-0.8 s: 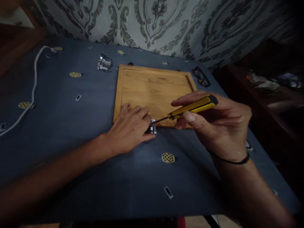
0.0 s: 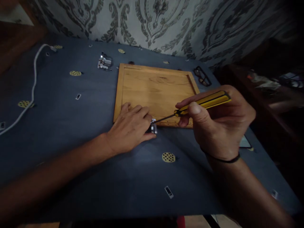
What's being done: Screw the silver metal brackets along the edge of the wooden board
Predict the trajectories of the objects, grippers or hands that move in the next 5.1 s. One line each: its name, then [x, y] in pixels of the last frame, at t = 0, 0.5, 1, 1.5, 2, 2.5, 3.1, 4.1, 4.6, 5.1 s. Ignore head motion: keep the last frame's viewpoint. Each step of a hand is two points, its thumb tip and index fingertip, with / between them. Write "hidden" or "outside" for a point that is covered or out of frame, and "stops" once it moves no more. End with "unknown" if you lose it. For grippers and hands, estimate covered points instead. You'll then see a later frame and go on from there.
yellow and black screwdriver: [191, 108] [193, 103] [202, 102] [226, 99] [202, 104] [199, 106] [194, 108] [207, 105] [192, 108] [190, 109]
right hand: [183, 104]/[191, 106] [190, 103]/[186, 94] [199, 105]/[186, 101] [222, 90]/[218, 99] [193, 99]/[194, 104] [190, 107]/[191, 108] [189, 104]/[190, 107] [213, 94]/[202, 109] [187, 100]/[191, 106] [188, 106]/[185, 100]

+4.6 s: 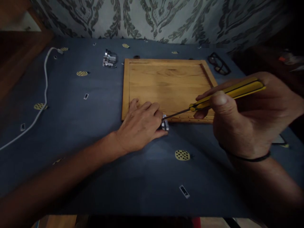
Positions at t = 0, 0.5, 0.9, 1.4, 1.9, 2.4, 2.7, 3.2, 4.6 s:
yellow and black screwdriver: [213, 100] [210, 102] [209, 106] [211, 103] [208, 103] [211, 103] [211, 105] [229, 99] [208, 103]
right hand: [206, 91]/[210, 98] [209, 98]/[203, 91] [196, 106]/[208, 112] [208, 95]/[212, 105] [202, 97]/[206, 105] [201, 103]/[203, 84] [192, 106]/[195, 104] [231, 88]/[214, 100] [191, 105]/[200, 104]

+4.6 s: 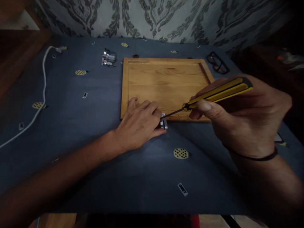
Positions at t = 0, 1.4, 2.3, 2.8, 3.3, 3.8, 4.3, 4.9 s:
yellow and black screwdriver: [205, 100] [205, 103] [207, 104] [213, 100] [207, 102] [206, 102] [206, 106] [217, 100]
right hand: [188, 102]/[197, 102] [191, 101]/[201, 106] [187, 102]/[198, 108] [199, 94]/[199, 105] [190, 99]/[193, 109] [186, 105]/[192, 98] [180, 108]/[187, 108] [202, 97]/[196, 98]

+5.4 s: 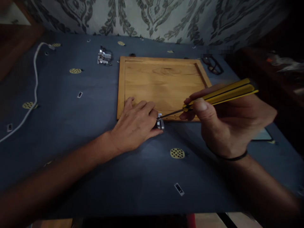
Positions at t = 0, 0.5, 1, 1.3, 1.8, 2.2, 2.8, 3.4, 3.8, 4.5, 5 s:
yellow and black screwdriver: [205, 101] [203, 102] [200, 105] [200, 105] [222, 98] [206, 104] [206, 104] [204, 105] [202, 103] [212, 99] [203, 103]
right hand: [188, 98]/[187, 100] [177, 104]/[185, 99] [178, 108]/[184, 107] [175, 109]/[183, 109] [191, 99]/[194, 98] [185, 103]/[187, 99] [187, 106]/[185, 96] [177, 110]/[186, 89] [178, 110]/[185, 90] [182, 102]/[191, 93] [178, 105]/[181, 102]

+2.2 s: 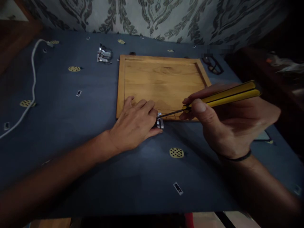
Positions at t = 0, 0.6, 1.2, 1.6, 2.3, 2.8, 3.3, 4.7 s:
yellow and black screwdriver: [207, 103] [207, 103] [205, 104] [203, 102] [213, 98] [204, 102] stops
right hand: [185, 102]/[188, 98] [187, 105]/[186, 94] [178, 109]/[187, 88] [178, 109]/[186, 88] [183, 101]/[192, 92] [179, 104]/[181, 100] [174, 110]/[187, 85] [182, 104]/[192, 93]

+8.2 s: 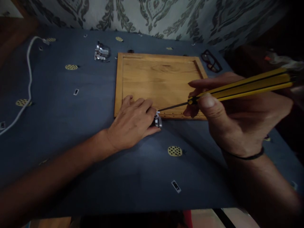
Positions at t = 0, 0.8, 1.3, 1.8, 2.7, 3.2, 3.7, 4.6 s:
yellow and black screwdriver: [219, 94] [202, 100] [217, 93] [203, 96] [218, 80] [208, 82] [210, 81] [211, 81]
left hand: [158, 126]/[151, 115] [158, 126]/[152, 115] [158, 127]/[152, 115] [158, 128]/[151, 115] [121, 76]/[121, 79] [148, 130]/[152, 103] [149, 127]/[154, 108] [149, 126]/[150, 106]
right hand: [193, 98]/[186, 104] [180, 106]/[176, 105] [193, 95]/[187, 96] [186, 99]/[180, 104] [205, 79]/[203, 73] [206, 76]/[196, 78] stops

